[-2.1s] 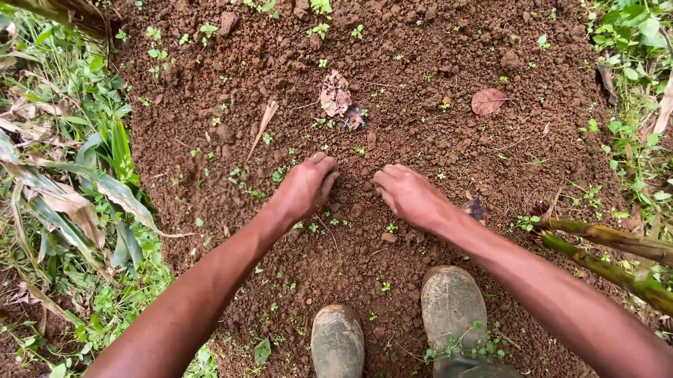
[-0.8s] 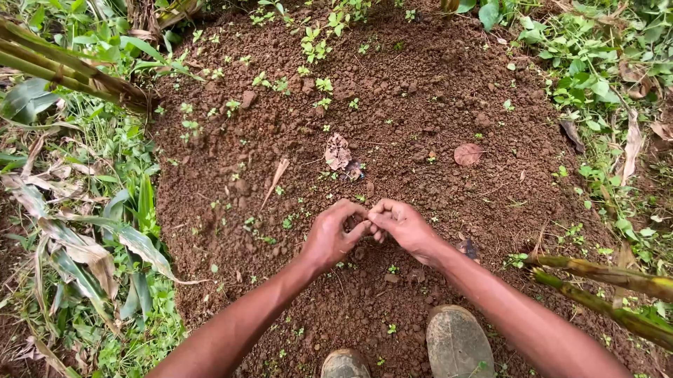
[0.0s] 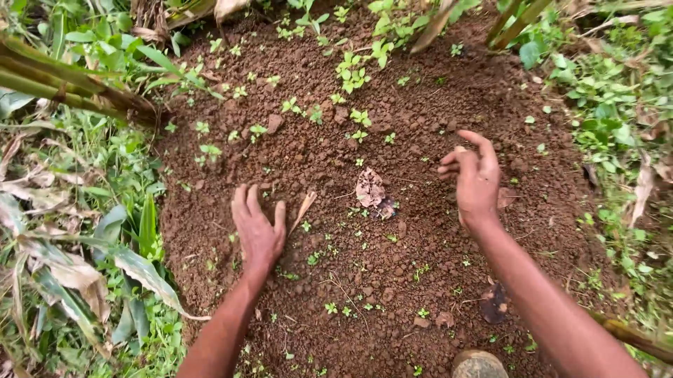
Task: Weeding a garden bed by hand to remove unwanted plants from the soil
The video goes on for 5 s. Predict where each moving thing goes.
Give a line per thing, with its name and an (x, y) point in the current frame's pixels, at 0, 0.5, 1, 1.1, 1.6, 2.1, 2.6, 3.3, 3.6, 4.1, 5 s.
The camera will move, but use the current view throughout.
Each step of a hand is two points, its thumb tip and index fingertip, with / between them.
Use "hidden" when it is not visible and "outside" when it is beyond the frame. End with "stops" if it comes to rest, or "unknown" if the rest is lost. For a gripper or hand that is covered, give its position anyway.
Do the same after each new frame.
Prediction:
withered corn leaves: (433, 26) outside outside outside outside outside (374, 48) (459, 6) (395, 135) (355, 170) (362, 191)
left hand: (280, 202)/(254, 185) (280, 208)/(248, 188) (474, 144)/outside (504, 56)/outside (356, 56)/(367, 55) (319, 147)/(293, 110) (306, 185)/(307, 158) (316, 194)/(321, 171) (313, 192)/(320, 174) (315, 193)/(327, 171) (346, 211)/(366, 198)
right hand: (462, 150)/(460, 132) outside (397, 131)/(384, 139) (367, 147)/(361, 147) unknown

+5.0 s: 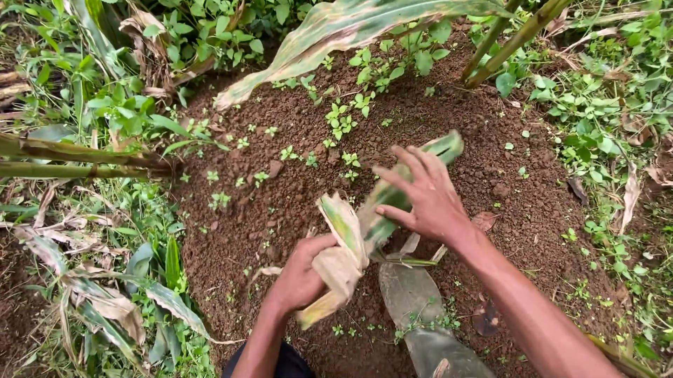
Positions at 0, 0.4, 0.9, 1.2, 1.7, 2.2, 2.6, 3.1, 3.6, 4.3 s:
withered corn leaves: (350, 244) (347, 232) (529, 172) outside (583, 132) stops
thin weed sprig with tiny leaves: (426, 321) (426, 321) (426, 321) (426, 321) (426, 321) (426, 321) (428, 320) (350, 239) (262, 194) (329, 211)
left hand: (339, 259)/(355, 248) (355, 256)/(319, 195) (333, 233)/(325, 205) (329, 240)/(327, 223) (323, 237)/(313, 221) (413, 333)/(374, 329) (407, 332)/(403, 353) (330, 233)/(337, 252) (251, 218)/(263, 227) (333, 235)/(340, 250)
right hand: (383, 206)/(376, 173) (337, 268)/(332, 249) (527, 158)/(514, 162) (584, 157)/(604, 148) (381, 186)/(381, 173) (396, 179)/(396, 175) (411, 180)/(407, 180) (397, 243)/(383, 239) (439, 318)/(418, 311) (403, 237)/(396, 239)

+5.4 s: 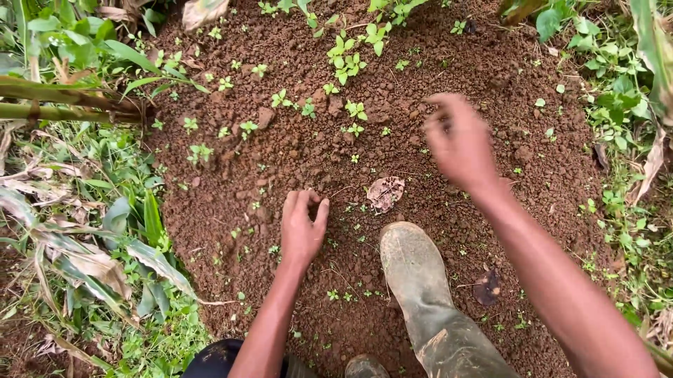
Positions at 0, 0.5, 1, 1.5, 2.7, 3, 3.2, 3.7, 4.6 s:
bunch of light green seedlings: (356, 110) (359, 109) (357, 134) (377, 90) (346, 63) (343, 65) (345, 62) (376, 63) (347, 60)
left hand: (322, 204)/(319, 204) (322, 208)/(319, 210) (318, 205)/(318, 208) (243, 132)/(247, 139) (322, 116)/(303, 112) (306, 117)/(302, 126) (307, 109)/(304, 121) (286, 107)/(265, 125) (289, 107)/(289, 109)
right hand: (437, 127)/(429, 103) (371, 118)/(361, 113) (365, 140)/(363, 134) (384, 100)/(375, 96) (350, 88)/(353, 64) (350, 72)/(347, 65) (359, 77)/(349, 56) (380, 79)/(373, 70) (363, 74)/(344, 61)

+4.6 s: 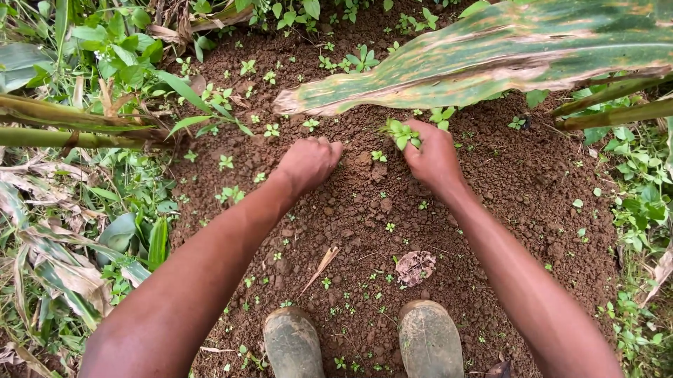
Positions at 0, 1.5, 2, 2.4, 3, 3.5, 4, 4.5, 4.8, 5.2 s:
bunch of light green seedlings: (402, 133) (411, 172) (429, 193) (665, 181) hidden hidden hidden hidden hidden hidden
large leafy weed with root ball: (505, 82) (505, 82) (505, 82) (505, 82) (495, 84) (388, 100) (407, 68) (424, 81) (406, 148) (610, 184)
left hand: (326, 157)/(325, 158) (402, 181)/(409, 181) (424, 199)/(424, 190) (394, 200)/(389, 206) (429, 199)/(419, 178) outside outside outside outside (476, 4)/(502, 10)
right hand: (415, 149)/(397, 132) (423, 199)/(412, 176) (420, 213)/(412, 199) (630, 177)/(634, 191) (475, 82)/(490, 101) (409, 119)/(430, 68) (427, 111)/(439, 67) (444, 109)/(440, 113) (433, 171)/(428, 179) (647, 184)/(616, 222)

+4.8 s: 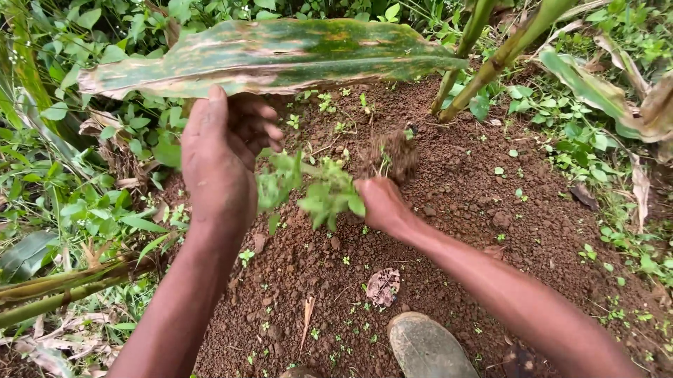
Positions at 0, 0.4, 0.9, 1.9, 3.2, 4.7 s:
large leafy weed with root ball: (336, 189) (478, 156) (527, 168) (477, 179) hidden hidden
small broadleaf seedling: (334, 166) (334, 166) (334, 166) (334, 166) (348, 165) (317, 211)
left hand: (216, 95)/(247, 106) (217, 131)/(239, 125) (259, 163)/(271, 159) (292, 207)/(298, 209) (294, 180)/(295, 203) (320, 223)/(325, 221)
right hand: (364, 198)/(361, 207) (494, 148)/(489, 187) (508, 162)/(496, 165) (458, 190)/(450, 195) (365, 174)/(359, 176) (344, 230)/(335, 233)

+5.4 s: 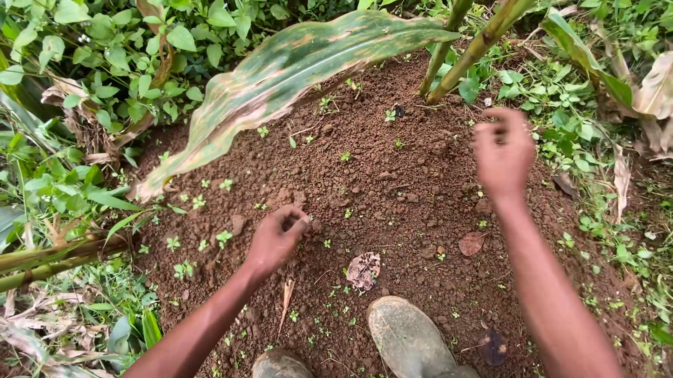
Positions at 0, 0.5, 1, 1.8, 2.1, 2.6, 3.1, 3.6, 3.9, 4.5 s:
grass-like weed with long blades: (128, 208) (128, 208) (128, 208) (128, 208) (128, 208) (128, 208) (137, 194) (142, 191) (126, 210) (179, 290)
left hand: (305, 224)/(308, 225) (289, 228)/(293, 230) (247, 217)/(249, 219) (223, 255)/(222, 227) (218, 246)/(238, 230) (199, 233)/(205, 229) (174, 211)/(179, 209) (172, 210)/(176, 213) (155, 231)/(161, 232) (189, 313)/(194, 317)
right hand: (490, 131)/(486, 114) (387, 118)/(384, 125) (353, 165)/(345, 157) (488, 112)/(478, 114) (295, 194)/(293, 192) (229, 195)/(232, 184) (241, 191)/(239, 191) (219, 202)/(211, 197) (206, 204)/(196, 200) (244, 241)/(249, 237)

